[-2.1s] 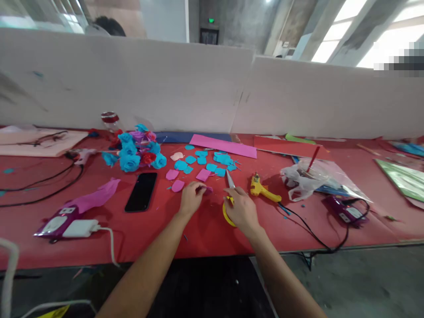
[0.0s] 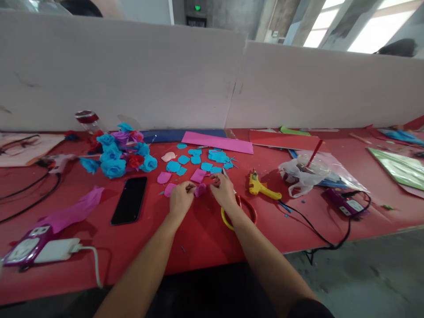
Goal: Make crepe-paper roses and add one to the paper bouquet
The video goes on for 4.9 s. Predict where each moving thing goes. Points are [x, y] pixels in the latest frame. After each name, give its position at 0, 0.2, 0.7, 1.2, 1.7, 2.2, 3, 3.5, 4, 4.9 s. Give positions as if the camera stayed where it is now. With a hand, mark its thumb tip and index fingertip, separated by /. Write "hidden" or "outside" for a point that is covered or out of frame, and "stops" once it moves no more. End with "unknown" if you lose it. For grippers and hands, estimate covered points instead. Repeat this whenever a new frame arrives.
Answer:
small stack of pink crepe-paper petals: [200, 190] [202, 188] [201, 187] [201, 190] [200, 188] [199, 188] [196, 189] [198, 192] [198, 177] [179, 182]
thin wooden toothpick: hidden hidden hidden hidden hidden [173, 117] [175, 169] [213, 165] [202, 166] [179, 168]
left hand: [196, 188]/[197, 188] [198, 191]/[203, 190] [198, 192]/[202, 195] [200, 186]/[202, 192] [201, 188]/[204, 192] [200, 186]/[201, 192] [180, 167]/[182, 166] [194, 189]/[195, 187] [195, 179]/[193, 171] [186, 169]/[185, 164]
right hand: [213, 186]/[210, 180] [216, 185]/[210, 179] [207, 186]/[201, 184] [193, 163]/[189, 164] [165, 147]/[165, 145] [169, 120]/[170, 121] [200, 176]/[200, 174] [214, 172]/[213, 171] [206, 175]/[204, 175] [201, 176]/[201, 175]

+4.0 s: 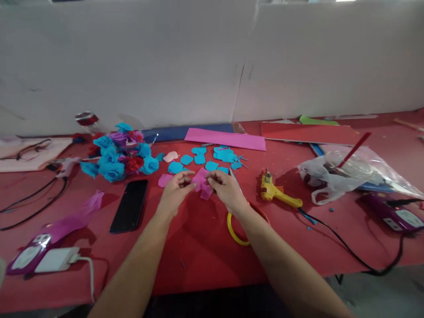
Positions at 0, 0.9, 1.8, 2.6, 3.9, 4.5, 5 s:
yellow hot glue gun: [274, 192] [274, 192] [274, 192] [274, 192] [256, 229] [244, 235] [233, 230]
pink crepe-paper petal: [206, 192] [205, 192] hidden [207, 192] [207, 192] [209, 224] [207, 223]
small stack of pink crepe-paper petals: [198, 183] [176, 190] [192, 178] [188, 181] [205, 192] stops
thin wooden toothpick: [204, 168] [178, 171] hidden [194, 201] hidden hidden hidden
left hand: [197, 184]/[194, 174] [185, 173]/[185, 167] [198, 179]/[196, 178] [195, 181]/[195, 181] [212, 216]/[213, 211] [209, 213]/[211, 213] [208, 216]/[210, 216]
right hand: [209, 179]/[207, 179] [203, 181]/[203, 179] [201, 183]/[203, 181] [251, 193]/[245, 180] [246, 238]/[237, 220] [235, 244]/[223, 226] [228, 241]/[221, 229]

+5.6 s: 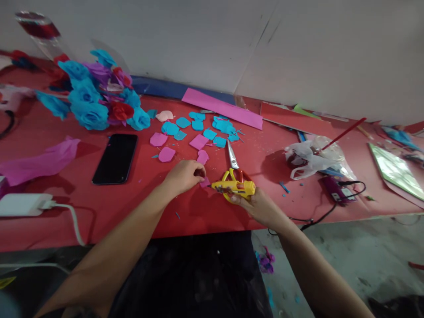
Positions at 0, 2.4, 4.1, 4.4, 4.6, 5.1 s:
yellow hot glue gun: [237, 187] [295, 149] stops
long translucent glue stick: hidden hidden hidden [129, 79] [153, 55] hidden
thin wooden toothpick: hidden hidden hidden [163, 149] [161, 146] [198, 161]
left hand: [204, 178]/[205, 178] [64, 110]/[81, 115] unknown
right hand: [230, 196]/[221, 188] [229, 140]/[223, 137] [127, 95]/[127, 91] [139, 72]/[137, 73] [176, 42]/[172, 41] [285, 92]/[272, 87]

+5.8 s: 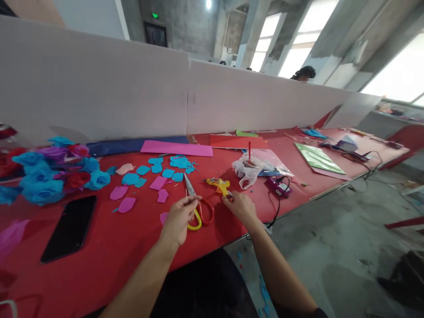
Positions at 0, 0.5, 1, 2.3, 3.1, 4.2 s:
yellow hot glue gun: [221, 185] [222, 186] [216, 186] [226, 192] [227, 195] [218, 190]
long translucent glue stick: hidden hidden hidden [296, 206] [283, 212] [269, 194]
thin wooden toothpick: [200, 208] [213, 196] hidden hidden hidden hidden
left hand: [201, 200]/[201, 199] [226, 204]/[223, 200] unknown
right hand: [226, 197]/[231, 199] [226, 198]/[230, 198] [226, 201]/[228, 199] [266, 198]/[257, 197] [261, 202]/[255, 199] [248, 202]/[247, 194]

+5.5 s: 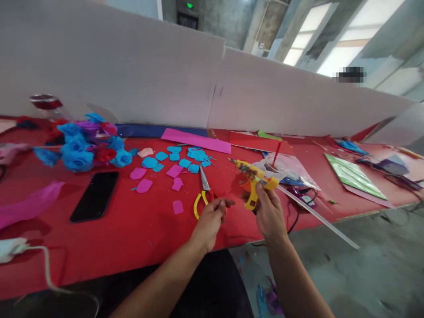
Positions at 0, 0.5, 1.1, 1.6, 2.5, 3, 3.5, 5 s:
yellow hot glue gun: [256, 178] [233, 185] [208, 202] [203, 208] [199, 207] [202, 208] [208, 209] [204, 209]
long translucent glue stick: [315, 216] [278, 199] [265, 197] [259, 193] [255, 188] [258, 190] [264, 195] [259, 192]
left hand: [230, 201]/[234, 204] [163, 201]/[161, 202] [166, 209]/[176, 205] [168, 218]/[177, 210] [173, 223]/[179, 204] [174, 223]/[179, 204] [174, 224]/[179, 205] [176, 219]/[180, 204]
right hand: [255, 185]/[248, 185] [224, 195]/[224, 198] [202, 211]/[196, 204] [197, 216]/[190, 208] [195, 216]/[191, 211] [196, 217]/[193, 210] [202, 216]/[198, 210] [197, 218]/[196, 212]

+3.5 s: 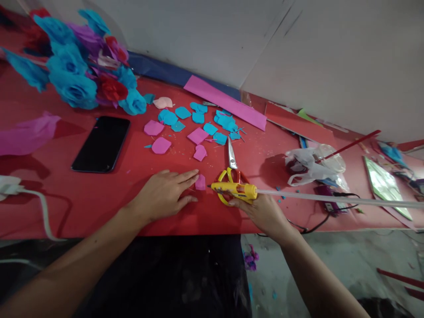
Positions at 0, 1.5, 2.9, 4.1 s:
yellow hot glue gun: [238, 191] [231, 189] [228, 186] [288, 173]
long translucent glue stick: [338, 199] [327, 192] [318, 184] [361, 199]
left hand: [194, 197]/[201, 177] [197, 193]/[201, 176] [196, 188]/[200, 176] [193, 186]/[195, 174]
right hand: [230, 198]/[224, 189] [222, 197]/[219, 189] [219, 196]/[216, 186] [289, 197]/[285, 181]

